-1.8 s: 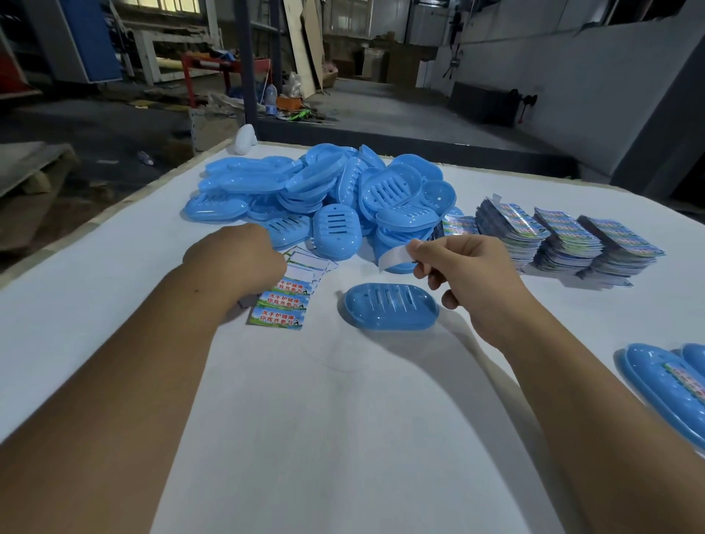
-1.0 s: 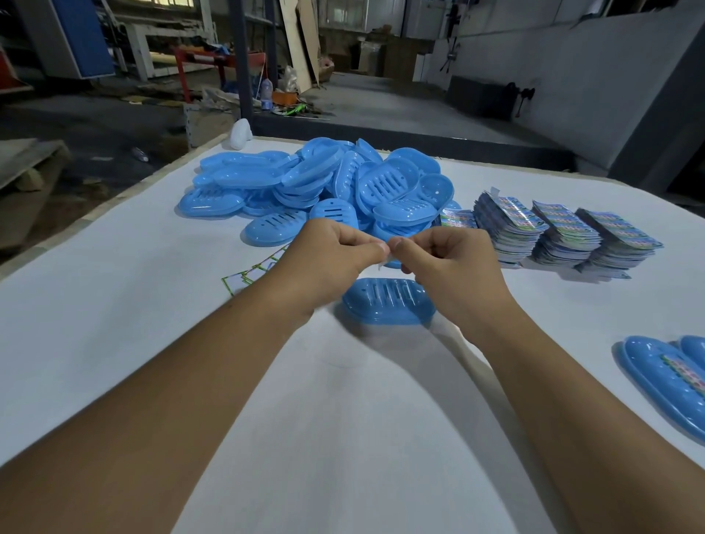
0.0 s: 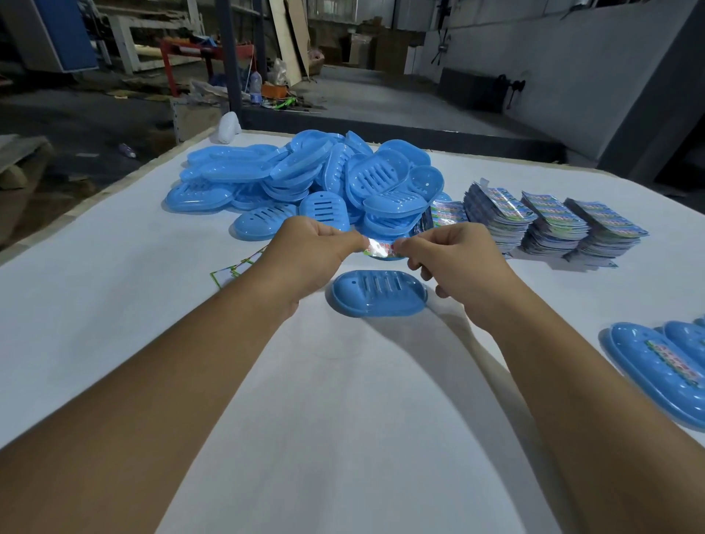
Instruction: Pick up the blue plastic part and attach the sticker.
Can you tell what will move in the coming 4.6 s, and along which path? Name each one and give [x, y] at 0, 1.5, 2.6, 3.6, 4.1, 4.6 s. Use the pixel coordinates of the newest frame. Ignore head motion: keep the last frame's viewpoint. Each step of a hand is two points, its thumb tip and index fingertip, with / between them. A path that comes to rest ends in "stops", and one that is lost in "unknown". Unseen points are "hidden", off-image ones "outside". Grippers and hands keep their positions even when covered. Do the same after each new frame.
blue plastic soap dish: [378, 293] [384, 299] [511, 313] [665, 365] [673, 382] [673, 382]
small colorful sticker: [380, 249] [379, 281] [509, 310] [620, 351] [683, 374] [683, 374]
left hand: [368, 238]/[354, 258] [384, 277]/[357, 285] [371, 257]/[357, 259] [393, 259]/[362, 257] [360, 258]/[347, 265] [348, 258]/[341, 266]
right hand: [396, 243]/[405, 263] [379, 273]/[421, 282] [474, 321]/[505, 277] [635, 364]/[622, 319] [427, 271]/[419, 258] [393, 244]/[396, 231]

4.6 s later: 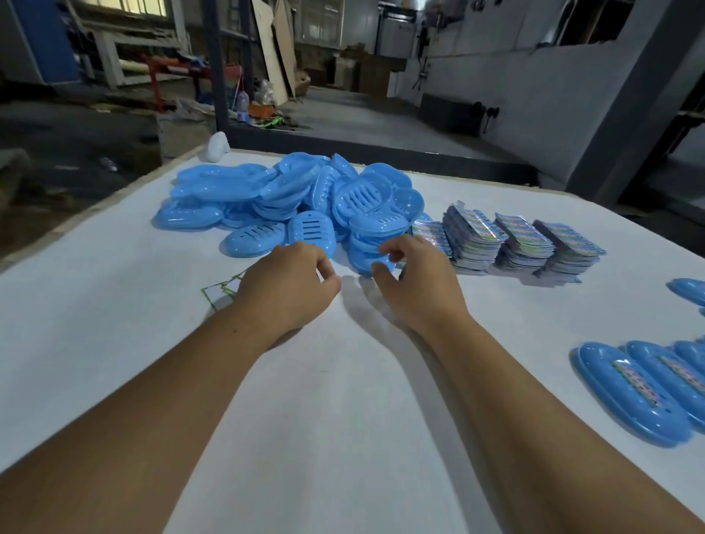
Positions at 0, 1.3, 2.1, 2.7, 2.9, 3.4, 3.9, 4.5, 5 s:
blue plastic soap dish: hidden [354, 255] [362, 312] [355, 314] stops
strip of colorful stickers: hidden hidden hidden [263, 307] [260, 298] [330, 261] [361, 260] [365, 262] [366, 264]
left hand: [335, 275]/[328, 283] [348, 262]/[340, 190] [372, 338]/[364, 291] [295, 291]/[260, 262] [271, 273]/[267, 242] [328, 220]/[321, 195] [336, 239]/[335, 214] [346, 241]/[343, 219] [356, 245]/[355, 222]
right hand: [377, 262]/[380, 250] [367, 270]/[375, 250] [388, 329]/[364, 293] [387, 291]/[371, 262] [381, 290]/[370, 263] [359, 256]/[359, 272] [385, 241]/[379, 266] [379, 246]/[384, 260] [364, 245]/[362, 261]

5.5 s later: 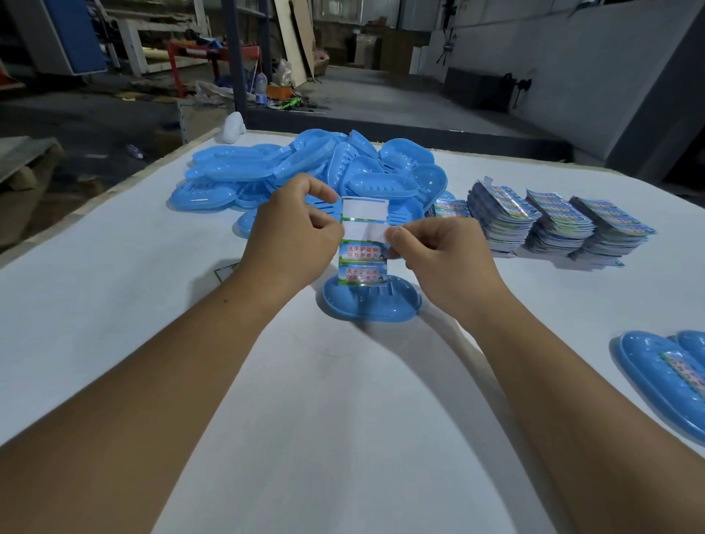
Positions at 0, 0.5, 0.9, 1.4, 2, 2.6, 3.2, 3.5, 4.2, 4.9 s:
strip of colorful stickers: [363, 242] [310, 254] [277, 277] hidden hidden hidden hidden hidden hidden hidden
small colorful sticker: [387, 235] [371, 241] [372, 239] [375, 244] [376, 242] [378, 244] [372, 277] [371, 282] stops
left hand: [329, 222]/[334, 200] [286, 227]/[290, 199] [263, 251]/[254, 236] [357, 240]/[357, 249] [377, 237]/[380, 243] [366, 232]/[352, 252] [362, 265]/[340, 277] [363, 274]/[346, 281] [362, 275]/[347, 284] [355, 268]/[337, 273]
right hand: [393, 229]/[387, 252] [385, 236]/[384, 259] [386, 235]/[390, 256] [386, 240]/[394, 261] [380, 232]/[383, 255] [389, 239]/[395, 261] [378, 269]/[410, 288] [375, 274]/[412, 290] [371, 276]/[405, 291] [390, 275]/[413, 294]

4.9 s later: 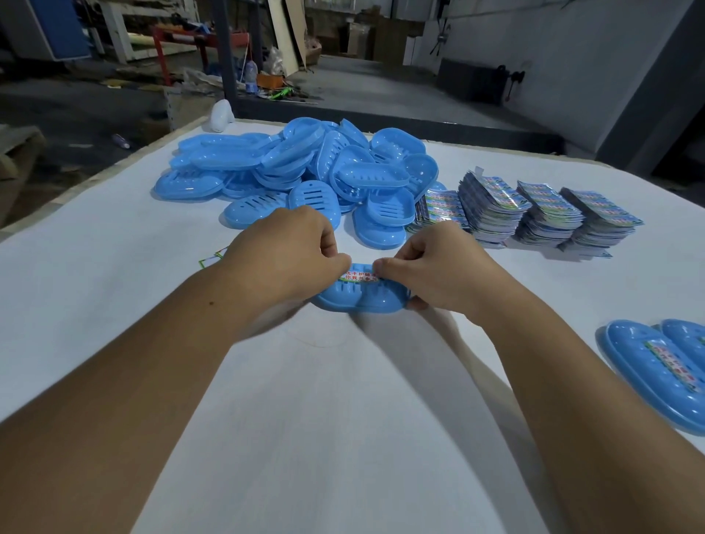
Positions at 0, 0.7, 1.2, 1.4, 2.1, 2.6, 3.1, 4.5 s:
blue plastic soap dish: [360, 288] [358, 286] [437, 290] [536, 323] [664, 363] [649, 360] stops
blue plastic soap dish: [253, 209] [253, 209] [253, 209] [253, 209] [253, 209] [253, 209] [253, 209] [246, 193]
small colorful sticker: [359, 275] [359, 275] [444, 287] [540, 318] [659, 355] [688, 354] stops
left hand: [344, 258]/[325, 264] [333, 238]/[324, 245] [336, 235]/[325, 242] [348, 246]/[344, 232] [321, 248]/[310, 241] [358, 253]/[342, 254] [335, 251]/[326, 259] [269, 210]/[232, 183]
right hand: [378, 265]/[402, 284] [366, 260]/[381, 257] [403, 303]/[429, 257] [493, 320]/[519, 283] [601, 350]/[641, 308] [531, 305]/[552, 268] [354, 252]/[361, 240] [352, 252]/[352, 247]

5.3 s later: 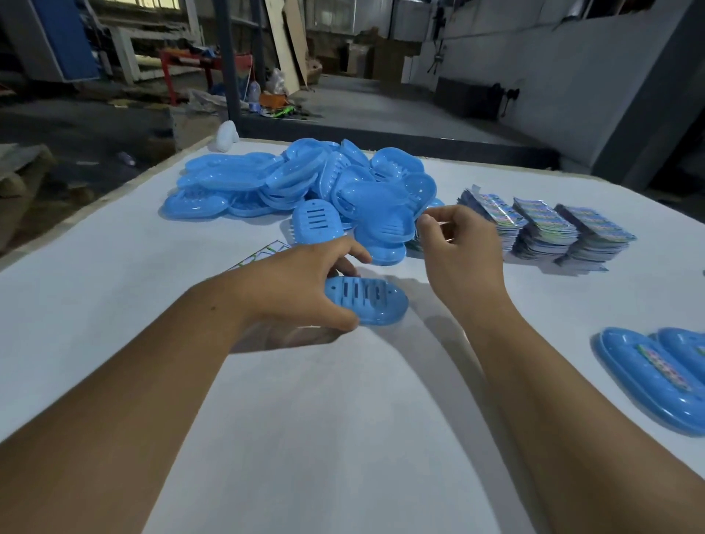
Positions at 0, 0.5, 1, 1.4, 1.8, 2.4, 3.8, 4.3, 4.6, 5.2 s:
strip of colorful stickers: [269, 279] [272, 278] [264, 274] [335, 231] [374, 223] [375, 230] [328, 243] [291, 275] hidden hidden
small colorful sticker: hidden hidden hidden hidden hidden [372, 237] [408, 225] [394, 233] [374, 246] [369, 238]
left hand: [359, 321]/[373, 258] [300, 271]/[269, 243] [280, 260]/[276, 231] [321, 199]/[309, 179] [346, 228]/[342, 208] [364, 239]/[353, 218] [304, 232]/[305, 232] [267, 253]/[264, 244] [377, 242]/[377, 245] [371, 232]/[360, 254]
right hand: [427, 215]/[421, 219] [417, 219]/[411, 227] [415, 222]/[409, 228] [359, 232]/[359, 248] [390, 218]/[385, 244] [375, 229]/[376, 249] [418, 224]/[419, 235] [404, 225]/[404, 239] [384, 238]/[389, 253] [374, 222]/[369, 251]

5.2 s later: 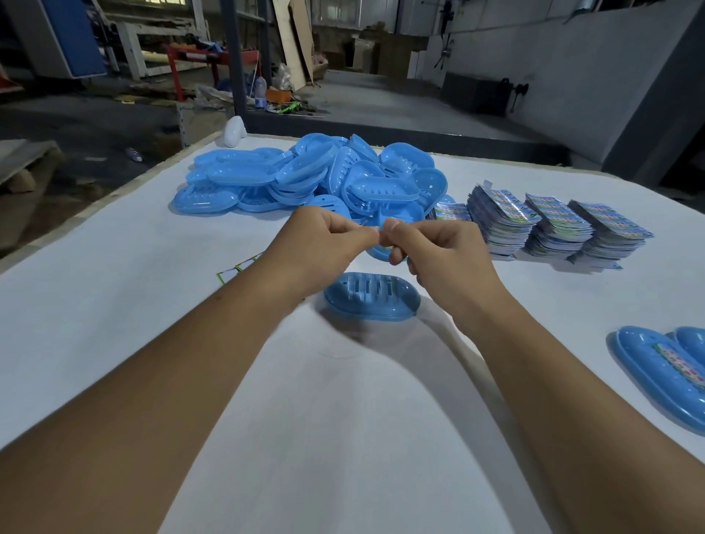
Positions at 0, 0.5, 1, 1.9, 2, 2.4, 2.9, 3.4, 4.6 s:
blue plastic soap dish: [371, 296] [371, 296] [371, 296] [373, 300] [373, 301] [372, 301] [364, 295] [485, 288] outside
small colorful sticker: [381, 233] [381, 243] [377, 268] [373, 283] [373, 284] [370, 285] [370, 285] [490, 287] hidden
left hand: [384, 228]/[372, 250] [363, 232]/[351, 254] [363, 261]/[335, 279] [373, 274]/[342, 281] [375, 274]/[343, 278] [370, 269]/[331, 272] [341, 241]/[317, 254] [351, 240]/[320, 255] [357, 251]/[324, 263]
right hand: [387, 218]/[381, 247] [393, 236]/[401, 255] [390, 260]/[409, 278] [376, 277]/[404, 293] [375, 278]/[399, 293] [373, 277]/[405, 290] [348, 317]/[355, 263] [454, 293]/[477, 253] [568, 303]/[563, 283]

